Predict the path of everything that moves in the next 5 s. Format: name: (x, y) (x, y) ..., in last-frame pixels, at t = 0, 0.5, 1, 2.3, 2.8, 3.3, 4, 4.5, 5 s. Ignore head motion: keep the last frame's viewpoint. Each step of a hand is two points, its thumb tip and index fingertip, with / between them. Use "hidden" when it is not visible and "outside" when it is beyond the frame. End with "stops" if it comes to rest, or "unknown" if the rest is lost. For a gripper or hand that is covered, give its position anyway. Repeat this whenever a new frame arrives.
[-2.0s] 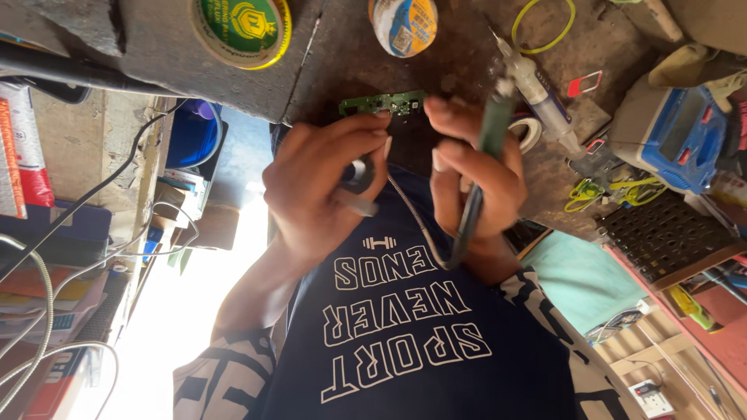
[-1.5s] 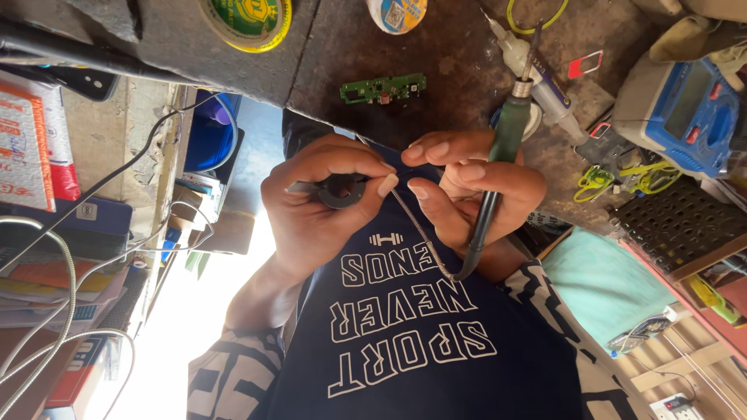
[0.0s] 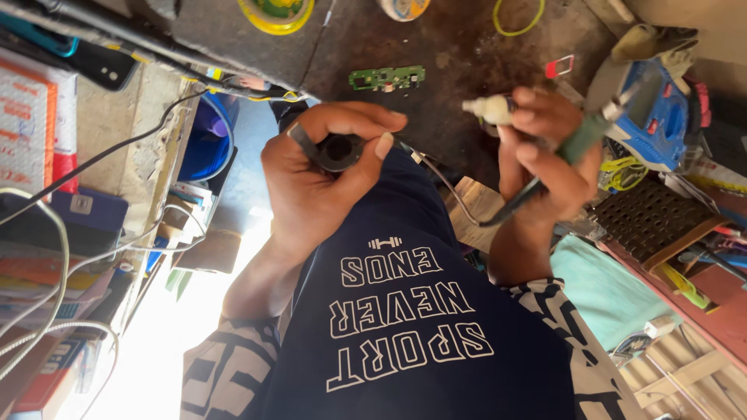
green-handled soldering iron: (574, 147) (544, 171) (541, 171) (573, 74) (507, 117) (488, 120) (496, 126) (478, 131) (490, 131)
small green circuit board: (386, 78) (386, 78) (386, 78) (392, 82) (407, 70) (408, 55) stops
glue tube with needle nozzle: (509, 112) (474, 132) (473, 134) (520, 66) (556, 29) stops
small black wire spool: (338, 150) (339, 157) (340, 155) (341, 117) (363, 101) (382, 95) (400, 105) (397, 111) (399, 113)
metal tweezers: (303, 141) (301, 140) (304, 139) (336, 107) (362, 111) (394, 113) (416, 138) stops
left hand: (387, 143)/(381, 137) (388, 149)/(377, 154) (390, 150)/(379, 151) (373, 101)/(363, 93) (397, 85)/(389, 67) (411, 72)/(402, 47) (410, 76)/(406, 52) (410, 75)/(401, 56) (407, 78)/(404, 60)
right hand: (491, 123)/(526, 143) (469, 147)/(499, 170) (472, 146)/(499, 169) (509, 72)/(533, 78) (464, 131)/(476, 120) (482, 138)/(503, 105) (505, 145)/(522, 119) (477, 143)/(492, 117) (491, 146)/(506, 119)

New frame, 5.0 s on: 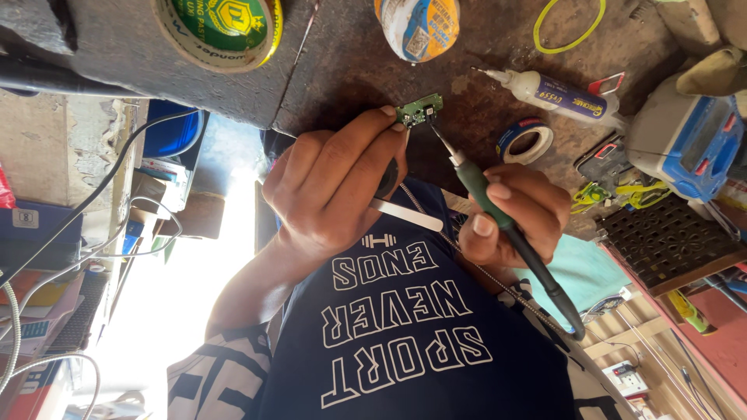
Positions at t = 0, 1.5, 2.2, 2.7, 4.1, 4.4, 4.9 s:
green-handled soldering iron: (484, 196) (523, 187) (546, 148) (529, 123) (518, 111) (499, 131) (512, 144)
small green circuit board: (404, 114) (381, 118) (372, 104) (370, 98) (369, 131) (383, 108) (404, 115)
small black wire spool: (388, 178) (341, 204) (331, 203) (325, 199) (322, 196) (319, 208) (282, 217)
metal tweezers: (404, 215) (344, 245) (330, 234) (320, 229) (315, 215) (310, 235) (265, 251)
left hand: (399, 138)/(397, 124) (376, 163)/(364, 154) (365, 166)/(351, 161) (362, 162)/(346, 158) (362, 162)/(348, 154) (361, 174)/(345, 170) (329, 179)/(310, 179)
right hand: (484, 211)/(504, 187) (483, 208)/(494, 196) (463, 176)/(517, 162) (439, 151)/(496, 143) (411, 144)/(478, 132) (415, 147)/(454, 146) (422, 161)/(482, 162)

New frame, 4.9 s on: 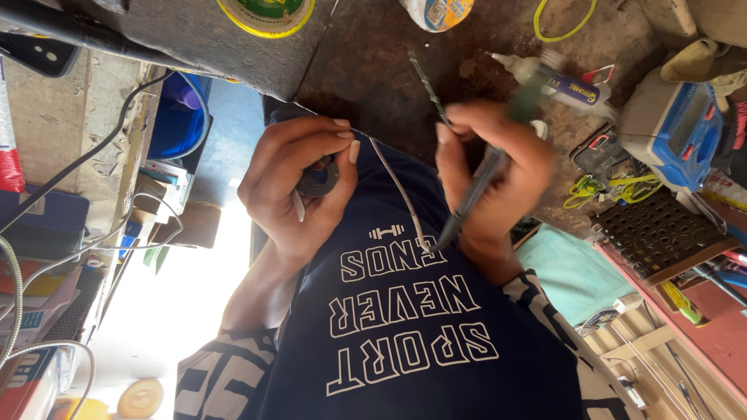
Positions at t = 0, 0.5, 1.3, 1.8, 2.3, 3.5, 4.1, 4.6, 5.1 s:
green-handled soldering iron: (518, 114) (534, 154) (522, 167) (516, 147) (512, 134) (519, 131) (528, 134) (494, 117) (529, 85)
small green circuit board: (428, 89) (426, 117) (425, 138) (434, 146) (435, 146) (394, 12) stops
small black wire spool: (316, 176) (326, 177) (362, 172) (369, 176) (371, 167) (326, 162) (339, 174) (326, 176) (317, 174)
metal tweezers: (299, 207) (295, 201) (327, 171) (327, 170) (329, 147) (284, 162) (315, 188) (297, 190) (282, 182)
left hand: (359, 146)/(345, 140) (374, 155)/(363, 146) (416, 161)/(409, 155) (425, 168)/(419, 160) (423, 166)/(420, 158) (372, 134)/(362, 131) (376, 151)/(367, 141) (365, 150)/(352, 143) (352, 145)/(343, 142)
right hand: (438, 136)/(495, 126) (439, 157)/(498, 157) (440, 173)/(498, 179) (440, 169)/(498, 160) (439, 171)/(492, 151) (441, 138)/(491, 141) (437, 145)/(505, 142) (428, 116)/(463, 127) (449, 117)/(497, 113)

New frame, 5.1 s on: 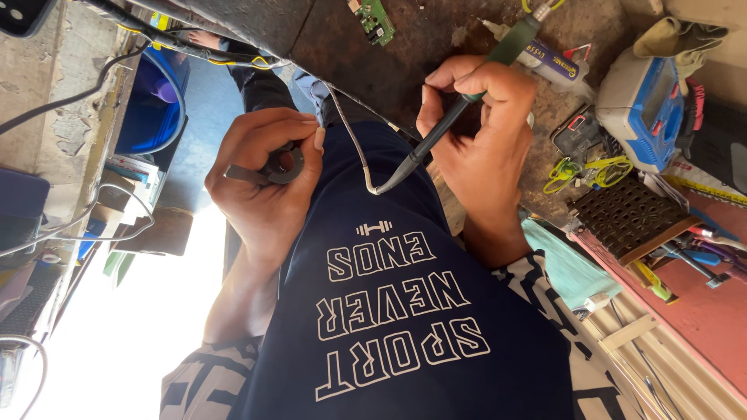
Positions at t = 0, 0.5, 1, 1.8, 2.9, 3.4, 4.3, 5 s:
green-handled soldering iron: (500, 57) (502, 62) (545, 126) (439, 154) (476, 144) (466, 100) (470, 126) (426, 140)
small black wire spool: (284, 163) (294, 164) (326, 158) (325, 124) (354, 133) (349, 142) (341, 116) hidden
metal tweezers: (245, 174) (260, 176) (312, 169) (318, 136) (358, 155) (336, 154) (342, 138) (354, 129)
left hand: (320, 131)/(310, 128) (330, 134)/(320, 131) (351, 135)/(345, 123) (363, 99)/(358, 89) (385, 104)/(383, 95) (396, 133)/(394, 116) (371, 87)/(367, 78) (369, 83)/(369, 73)
right hand: (420, 97)/(469, 88) (424, 84)/(469, 85) (510, 191)/(533, 139) (429, 155)/(444, 135) (436, 163)/(457, 141) (412, 130)/(445, 120) (447, 147)/(476, 104) (418, 142)/(435, 129)

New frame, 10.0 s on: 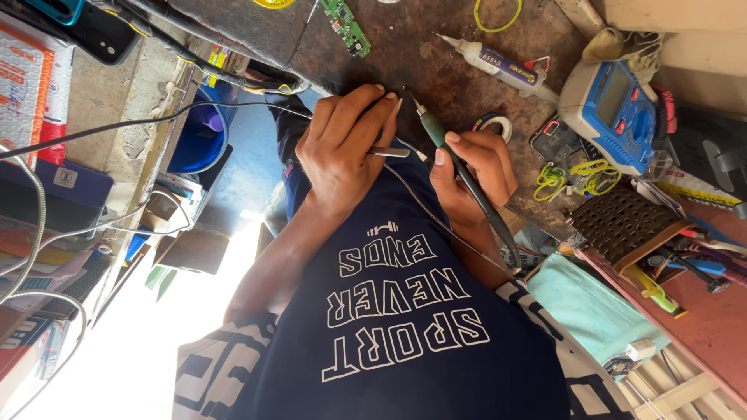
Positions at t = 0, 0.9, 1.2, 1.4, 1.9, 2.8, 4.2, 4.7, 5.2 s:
green-handled soldering iron: (444, 141) (446, 141) (446, 140) (448, 138) (448, 140) (450, 142) (440, 140) (444, 139) (475, 125)
metal tweezers: (389, 152) (387, 151) (392, 150) (396, 142) (394, 144) (395, 142) (399, 138) (400, 137) (396, 143)
right hand: (436, 148)/(454, 139) (443, 147)/(460, 138) (443, 145)/(459, 136) (444, 143)/(461, 134) (444, 142)/(461, 133) (445, 148)/(464, 141) (431, 149)/(443, 136) (435, 147)/(447, 135) (456, 157)/(465, 129)

